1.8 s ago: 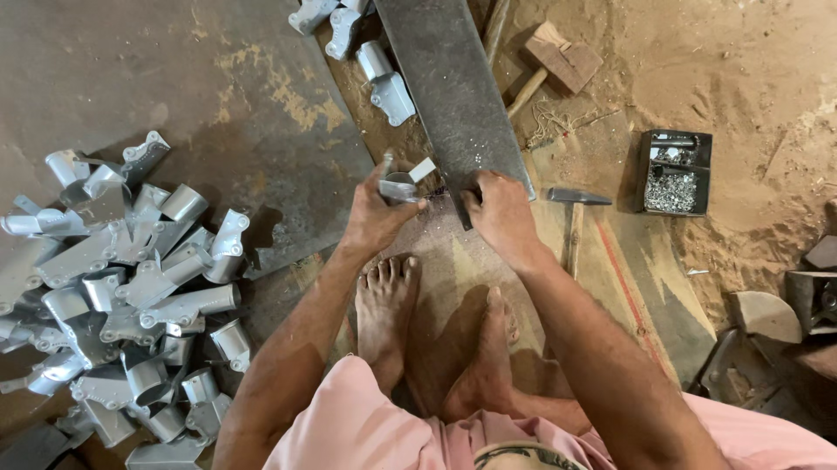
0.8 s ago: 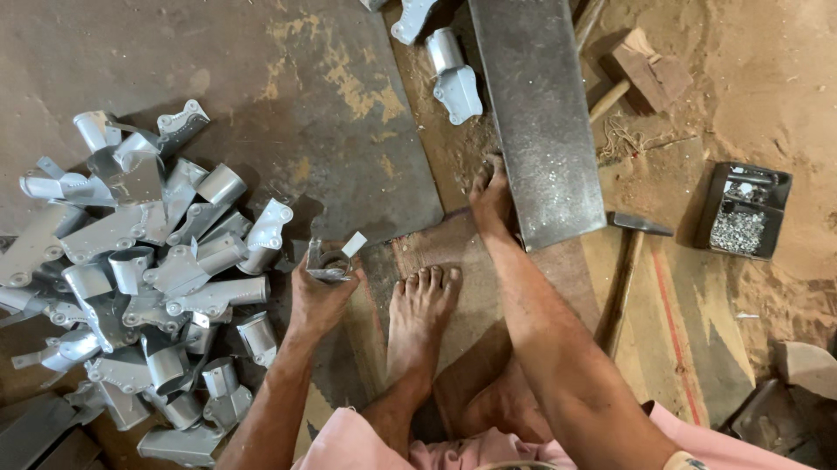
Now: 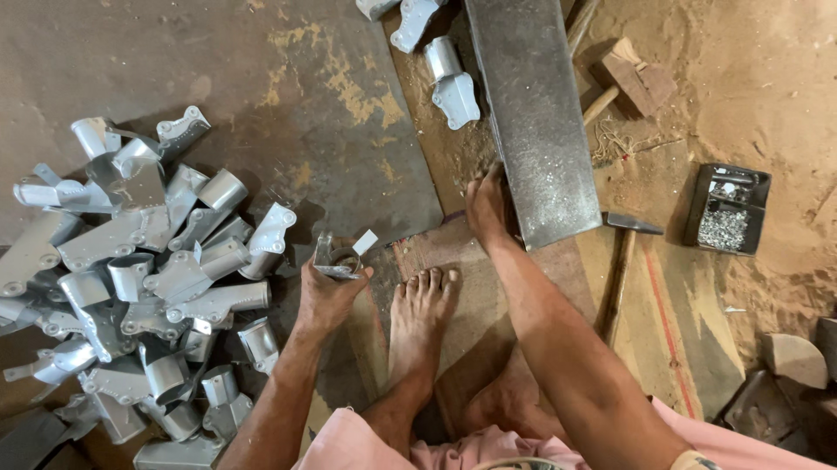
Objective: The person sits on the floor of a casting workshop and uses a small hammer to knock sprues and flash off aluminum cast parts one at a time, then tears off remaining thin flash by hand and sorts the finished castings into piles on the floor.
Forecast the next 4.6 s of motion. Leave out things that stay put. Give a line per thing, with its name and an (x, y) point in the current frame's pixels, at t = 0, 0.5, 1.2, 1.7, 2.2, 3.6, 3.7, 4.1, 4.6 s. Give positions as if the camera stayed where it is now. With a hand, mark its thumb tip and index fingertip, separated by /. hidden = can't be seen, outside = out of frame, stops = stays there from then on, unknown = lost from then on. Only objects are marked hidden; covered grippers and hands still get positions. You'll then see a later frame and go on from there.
small hammer with wooden handle: (625, 253) (625, 253) (625, 253) (642, 268) (554, 263) (597, 263) (619, 256) (572, 281) (669, 302)
silver metal socket bracket with tab: (340, 258) (477, 251) (584, 250) (585, 259) (586, 267) (596, 277) (598, 276) (597, 273) (665, 268)
left hand: (368, 273)/(354, 248) (476, 255)/(467, 223) (545, 256)/(550, 227) (547, 264)/(549, 237) (546, 271)/(548, 234) (554, 275)/(553, 246) (552, 274)/(555, 245) (554, 271)/(542, 228) (612, 273)/(601, 220)
right hand: (473, 165)/(489, 152) (541, 255)/(552, 253) (659, 287)/(686, 275) (706, 342)/(698, 345) (654, 362)/(670, 359) (687, 364)/(672, 380) (709, 360)/(705, 372) (648, 357)/(660, 355) (737, 373)/(725, 371)

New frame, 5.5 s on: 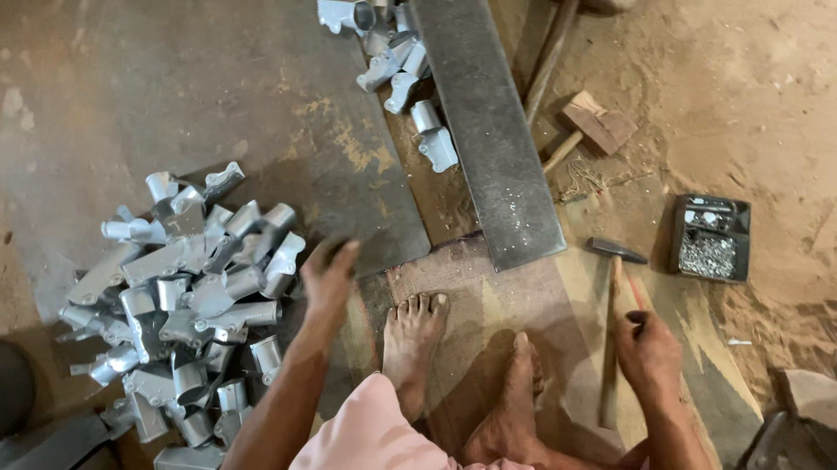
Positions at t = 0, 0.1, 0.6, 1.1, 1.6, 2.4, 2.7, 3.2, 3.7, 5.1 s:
small hammer with wooden handle: (615, 285) (615, 285) (615, 285) (615, 285) (615, 285) (615, 285) (615, 285) (618, 286) (560, 272) (521, 269)
silver metal socket bracket with tab: (433, 137) (433, 137) (418, 177) (387, 252) (422, 241) (457, 263) (410, 227) (454, 242) (464, 242) (467, 245)
left hand: (354, 247)/(346, 238) (388, 200)/(375, 188) (402, 187)/(392, 176) (379, 237)/(354, 213) (437, 251)/(401, 237) (441, 292)/(434, 256) (435, 255)/(410, 219) (468, 263)/(467, 237) (473, 257)/(470, 232) (473, 255)/(469, 227)
right hand: (621, 318)/(631, 320) (627, 318)/(623, 307) (592, 310)/(582, 306) (547, 281)/(546, 275) (476, 230)/(484, 224) (476, 233)/(485, 229) (550, 238)/(548, 241) (609, 316)/(625, 327) (576, 317)/(583, 322) (548, 317)/(561, 314)

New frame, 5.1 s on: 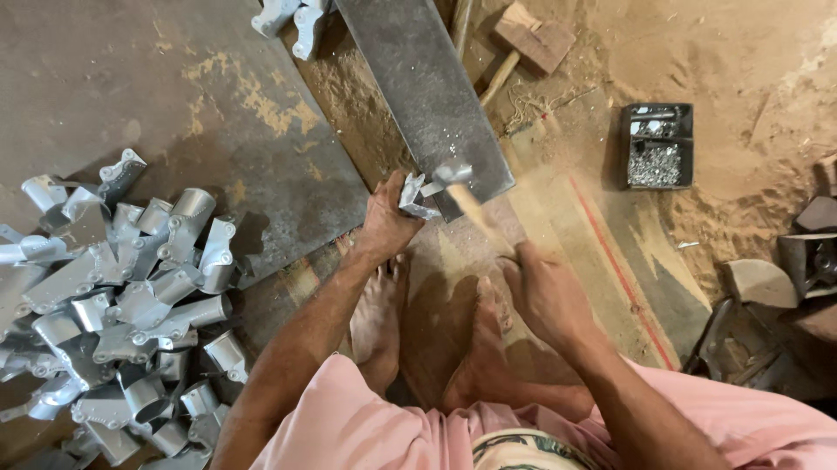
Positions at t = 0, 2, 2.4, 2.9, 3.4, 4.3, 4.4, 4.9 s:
small hammer with wooden handle: (476, 215) (578, 203) (564, 191) stops
silver metal socket bracket with tab: (417, 198) (212, 230) (211, 200) stops
silver metal socket bracket with tab: (309, 27) (309, 27) (309, 27) outside (314, 182) (369, 180) (377, 179) (405, 191)
left hand: (421, 210)/(412, 180) (234, 227)/(228, 220) (321, 102)/(302, 82) (286, 9)/outside (327, 188)/(316, 142) (397, 193)/(389, 174) (402, 194)/(394, 175) (423, 207)/(419, 186)
right hand: (508, 265)/(521, 258) (567, 241)/(579, 257) (568, 240)/(560, 228) (531, 251)/(525, 244) (509, 268)/(499, 262) (430, 183)/(426, 176) (430, 182)/(428, 177) (534, 235)/(564, 227)

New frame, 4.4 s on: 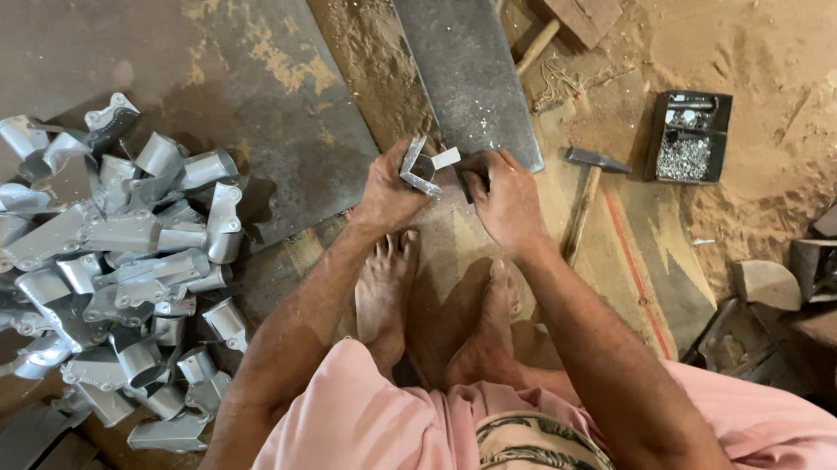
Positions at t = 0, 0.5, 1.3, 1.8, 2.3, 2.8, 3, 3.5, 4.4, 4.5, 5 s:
small hammer with wooden handle: (588, 191) (592, 195) (534, 224) (534, 223) (508, 209) (648, 233) (522, 211) (628, 226) (598, 186) stops
silver metal socket bracket with tab: (418, 170) (439, 182) (446, 182) (445, 181) (446, 181) (446, 180) (447, 176) (471, 156) (145, 259) (154, 267) (154, 267)
left hand: (435, 185)/(428, 162) (455, 200)/(453, 177) (461, 201)/(459, 174) (463, 203)/(458, 172) (464, 199)/(457, 169) (466, 198)/(457, 170) (461, 194)/(447, 161) (511, 182)/(503, 127) (175, 262)/(201, 255) (241, 241)/(246, 220) outside
right hand: (469, 175)/(467, 168) (564, 236)/(596, 230) (572, 288)/(576, 284) (561, 281)/(574, 276) (556, 279)/(571, 284) (613, 273)/(610, 262) (558, 264)/(569, 257) (637, 270)/(629, 275) (632, 231)/(641, 225) (623, 237)/(614, 222) (576, 240)/(567, 237)

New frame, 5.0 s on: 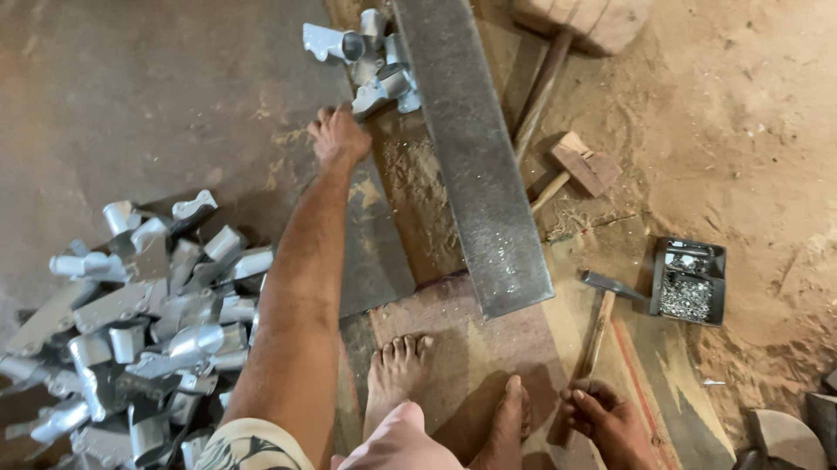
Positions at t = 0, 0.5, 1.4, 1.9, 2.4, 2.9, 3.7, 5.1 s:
small hammer with wooden handle: (603, 317) (603, 317) (603, 317) (603, 317) (614, 333) (528, 350) (522, 358) (581, 329)
silver metal socket bracket with tab: (379, 91) (334, 254) (401, 280) (449, 305) (461, 314) (461, 313) (461, 316) (449, 286)
left hand: (362, 132)/(349, 102) (327, 246)/(322, 226) (431, 310)/(421, 278) (467, 334)/(463, 308) (469, 340)/(465, 309) (473, 338)/(467, 307) (472, 337)/(465, 307) (481, 329)/(467, 280)
right hand: (580, 391)/(572, 385) (566, 415)/(556, 399) (494, 317)/(493, 311) (573, 332)/(578, 327) (608, 387)/(618, 391) (568, 426)/(578, 425) (563, 428)/(577, 430) (605, 405)/(608, 411)

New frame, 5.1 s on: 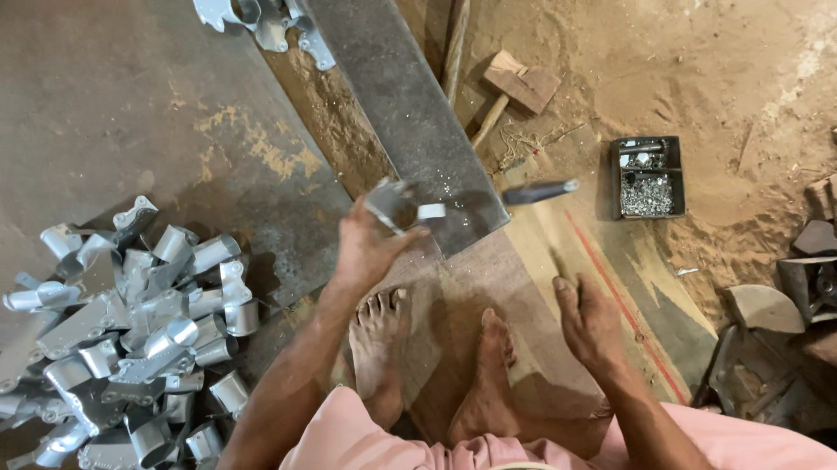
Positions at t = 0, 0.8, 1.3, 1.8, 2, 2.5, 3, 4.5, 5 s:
small hammer with wooden handle: (552, 235) (540, 240) (560, 233) (560, 233) (560, 233) (560, 233) (560, 233) (564, 247) (497, 263)
silver metal socket bracket with tab: (225, 12) (225, 12) (225, 12) (225, 12) outside (249, 143) (393, 228) (417, 239) (420, 240)
left hand: (426, 235)/(402, 191) (413, 239)/(384, 218) (117, 341)/(140, 308) (215, 4)/outside outside (266, 124)/(269, 127) (408, 239)/(399, 217) (411, 245)/(405, 219) (411, 245)/(406, 219)
right hand: (561, 281)/(569, 289) (547, 275)/(551, 301) (626, 194)/(635, 196) (594, 144)/(608, 151) (631, 131)/(625, 132) (565, 209)/(559, 211) (457, 223)/(451, 221) (559, 290)/(568, 307) (507, 304)/(522, 306)

